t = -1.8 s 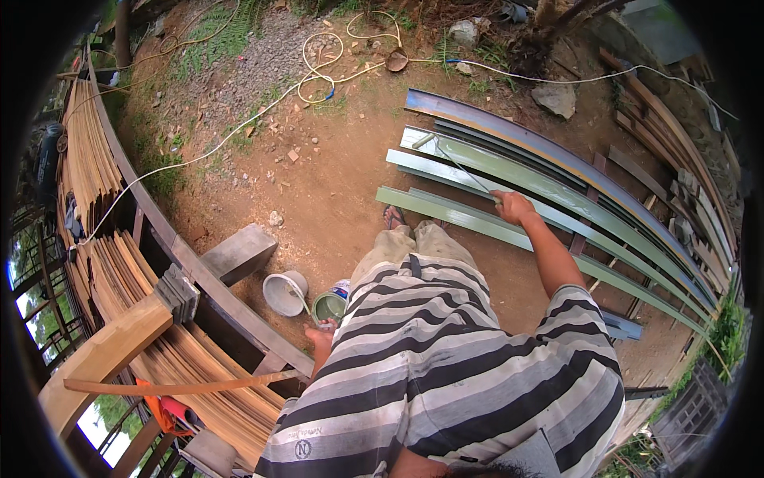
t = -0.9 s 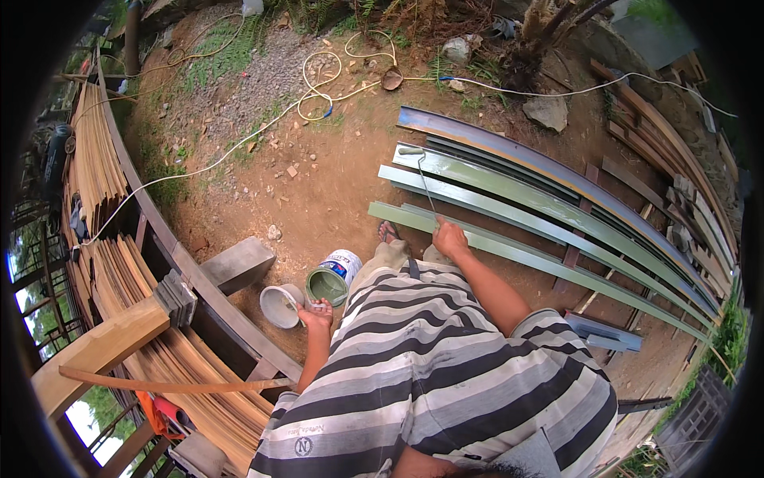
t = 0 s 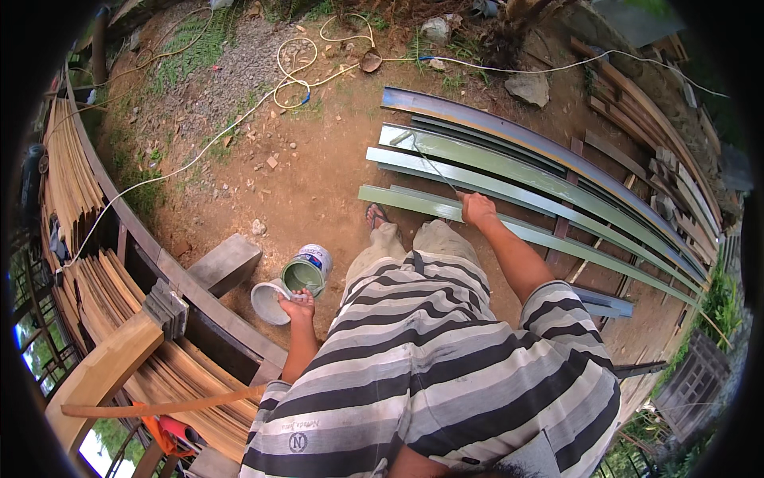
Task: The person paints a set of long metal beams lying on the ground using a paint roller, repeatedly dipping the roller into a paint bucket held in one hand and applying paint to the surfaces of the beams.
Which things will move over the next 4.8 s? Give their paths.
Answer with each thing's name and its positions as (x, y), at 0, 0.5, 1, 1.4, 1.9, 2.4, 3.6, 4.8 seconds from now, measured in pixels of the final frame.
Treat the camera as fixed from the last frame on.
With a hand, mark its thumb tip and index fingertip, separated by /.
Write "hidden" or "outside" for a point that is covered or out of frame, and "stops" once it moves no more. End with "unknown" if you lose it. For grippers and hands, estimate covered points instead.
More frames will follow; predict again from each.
long-handled paint roller: (434, 168) (494, 177) (557, 206) (537, 195) (592, 214) (533, 197) (503, 178) (624, 234)
white can of green paint: (307, 271) (338, 262) (384, 315) (384, 312) (392, 257) (406, 263) (388, 274) (490, 282)
left hand: (277, 293)/(294, 292) (299, 295)/(319, 290) (354, 340)/(373, 334) (357, 338)/(375, 332) (347, 301)/(369, 293) (359, 289)/(381, 286) (351, 300)/(370, 296) (459, 320)/(474, 311)
right hand: (468, 207)/(459, 196) (532, 208)/(520, 202) (584, 245)/(577, 231) (570, 231)/(561, 221) (618, 249)/(612, 237) (558, 236)/(551, 220) (537, 209)/(525, 201) (642, 263)/(637, 253)

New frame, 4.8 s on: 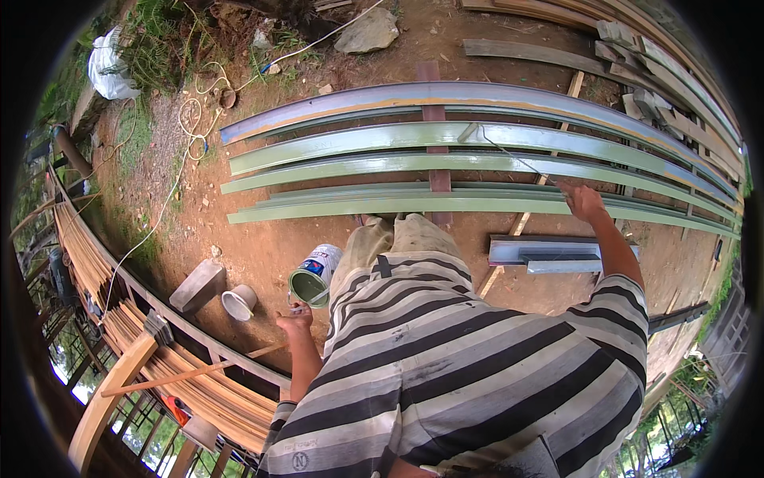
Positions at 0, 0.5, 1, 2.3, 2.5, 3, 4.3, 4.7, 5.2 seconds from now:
long-handled paint roller: (521, 160) (480, 178) (463, 184) (485, 197) (480, 198) (486, 193) (460, 165) (511, 167) (569, 174)
white can of green paint: (315, 275) (319, 280) (337, 258) (335, 257) (334, 258) (334, 255) (338, 253) (340, 253) hidden
left hand: (274, 316)/(291, 307) (287, 311)/(303, 305) (305, 293)/(321, 296) (312, 290)/(330, 292) (312, 288)/(330, 291) (315, 283)/(332, 286) (319, 282)/(338, 282) (321, 285)/(336, 290) unknown
right hand: (570, 198)/(560, 181) (508, 234)/(506, 216) (474, 236)/(476, 230) (466, 255)/(480, 237) (463, 256)/(476, 239) (468, 253)/(481, 239) (505, 203)/(498, 188) (558, 213)/(554, 202) (606, 219)/(605, 214)

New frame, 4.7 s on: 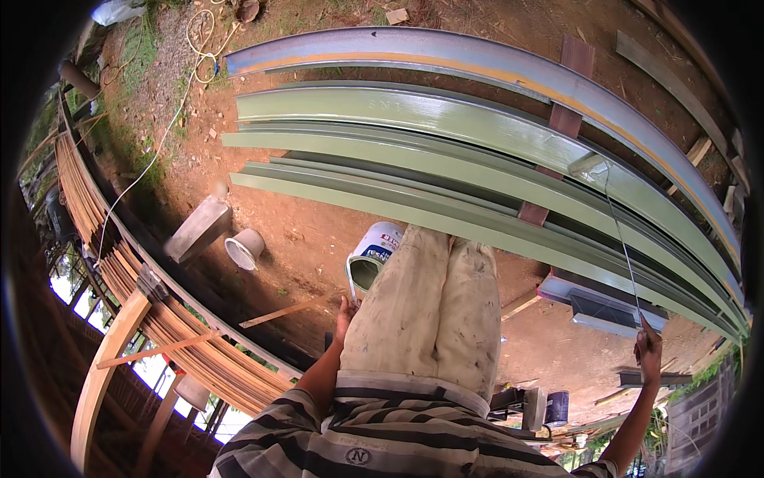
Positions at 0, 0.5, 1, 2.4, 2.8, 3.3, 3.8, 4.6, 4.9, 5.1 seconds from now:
long-handled paint roller: (622, 241) (664, 275) (691, 308) (618, 277) (551, 236) (635, 251) (680, 269) (709, 315) (707, 321) (699, 317)
white can of green paint: (374, 256) hidden hidden hidden (385, 249) (413, 281) (429, 308) (444, 302) (445, 298) (441, 295)
right hand: (639, 335)/(641, 316) (667, 352)/(669, 341) (680, 351)/(680, 347) (589, 346)/(599, 324) (566, 327)/(565, 301) (649, 318)/(649, 302) (694, 323)/(691, 319) (703, 359)/(700, 359) (696, 357)/(692, 358) (684, 355)/(679, 353)

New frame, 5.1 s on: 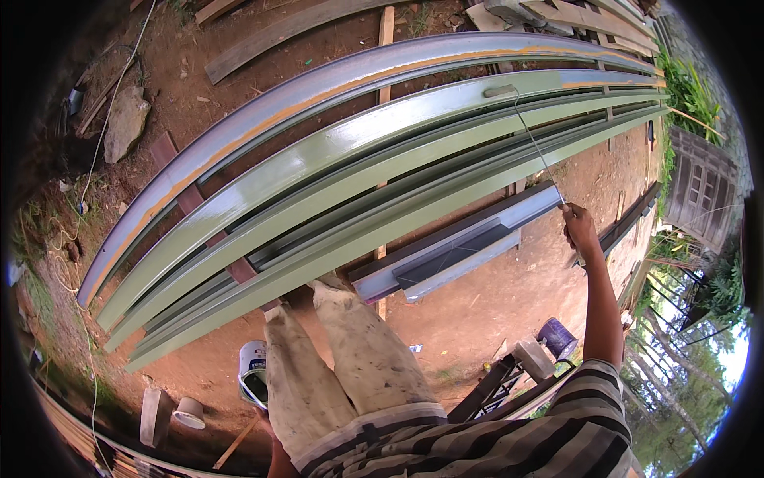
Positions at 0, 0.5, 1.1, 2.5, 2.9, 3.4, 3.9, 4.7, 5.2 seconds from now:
long-handled paint roller: (537, 149) (511, 168) (543, 128) (540, 131) (487, 160) (364, 229) (300, 276) (143, 351) (116, 362)
white can of green paint: (253, 374) (247, 373) (259, 375) (252, 372) (249, 369) (230, 366) (222, 358) (284, 382) (291, 382)
left hand: (255, 402)/(266, 392) (256, 389)/(267, 379) (259, 384)/(271, 376) (258, 379)/(271, 372) (252, 383)/(264, 376) (228, 389)/(239, 384) (217, 384)/(227, 380) (293, 401)/(293, 393) (306, 402)/(307, 397)
right hand: (563, 205)/(559, 208) (517, 233)/(523, 213) (527, 166)/(535, 153) (522, 166)/(533, 156) (464, 219)/(479, 201) (343, 307)/(358, 282) (305, 352)/(316, 321) (183, 373)/(169, 354) (132, 365)/(126, 353)

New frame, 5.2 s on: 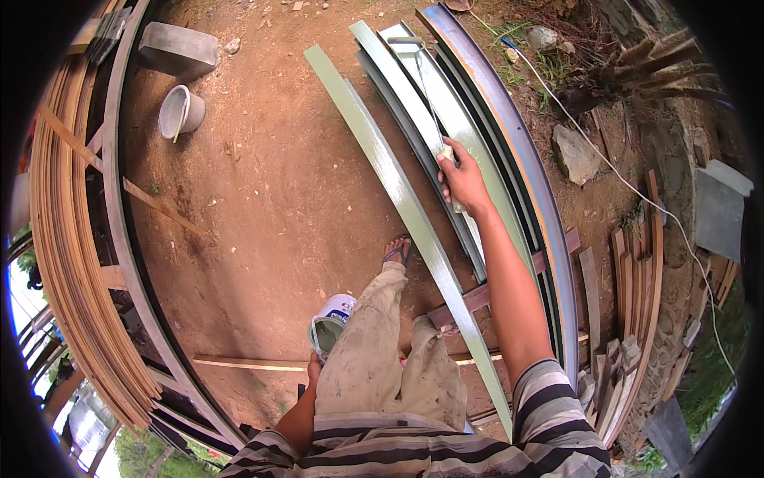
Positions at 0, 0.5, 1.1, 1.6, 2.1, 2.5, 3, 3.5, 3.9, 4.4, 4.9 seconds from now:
long-handled paint roller: (430, 105) (411, 106) (464, 188) (500, 282) (511, 186) (458, 68) (483, 115) (566, 316) (574, 395) (566, 431) (563, 441)
white can of green paint: (331, 326) (332, 316) (327, 308) (332, 302) (332, 312) (334, 326) (340, 322) (349, 329) (339, 343) (334, 371) (330, 356)
left hand: (310, 347)/(322, 350) (310, 343)/(321, 348) (304, 331)/(313, 335) (304, 321)/(319, 325) (310, 334)/(320, 338) (318, 347)/(330, 347) (323, 344)/(338, 342) (333, 343)/(350, 344) (312, 351)/(329, 358) (300, 381)/(316, 389) (285, 372)/(303, 377)
right hand: (439, 160)/(443, 143) (405, 160)/(413, 146) (459, 257)/(465, 238) (484, 352)/(490, 337) (527, 251)/(523, 238) (488, 108)/(481, 100) (512, 159)/(505, 151) (575, 354)/(570, 341) (580, 420)/(578, 410) (569, 439)/(569, 436) (557, 458)/(556, 455)

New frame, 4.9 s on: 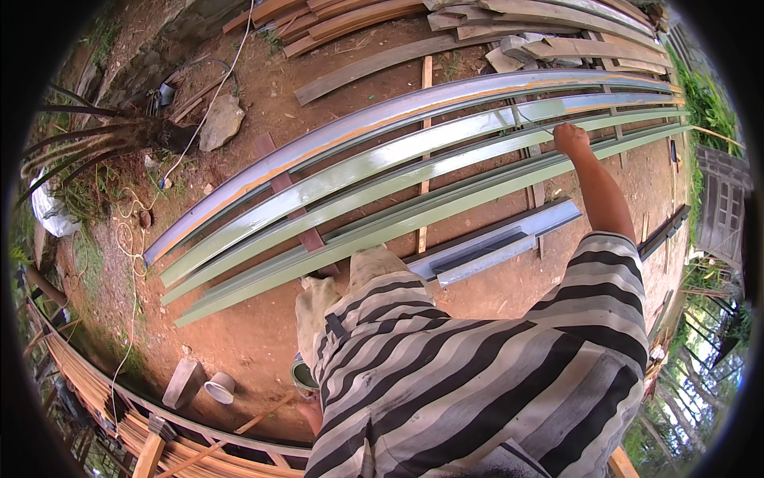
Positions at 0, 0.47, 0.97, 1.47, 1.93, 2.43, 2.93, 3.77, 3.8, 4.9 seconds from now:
long-handled paint roller: (535, 124) (470, 155) (310, 239) (348, 334) (441, 377) (486, 424) (496, 429) (607, 369) (611, 368) (675, 273)
white can of green paint: (302, 372) (297, 358) (291, 374) (259, 356) (281, 334) (431, 350) (498, 370) (565, 298) (571, 297) (637, 240)
left hand: (293, 402)/(302, 394) (295, 400)/(298, 391) (278, 386)/(282, 386) (246, 365)/(251, 367) (254, 337)/(261, 340) (417, 338)/(419, 346) (514, 359)/(506, 361) (573, 291)/(567, 288) (580, 289)/(574, 286) (640, 228)/(637, 231)
right hand: (562, 139)/(561, 137) (518, 164)/(505, 161) (353, 283)/(352, 265) (362, 387)/(369, 363) (423, 420)/(433, 404) (468, 462)/(478, 449) (484, 466)/(493, 453) (601, 383)/(597, 380) (606, 380)/(602, 378) (674, 283)/(672, 282)

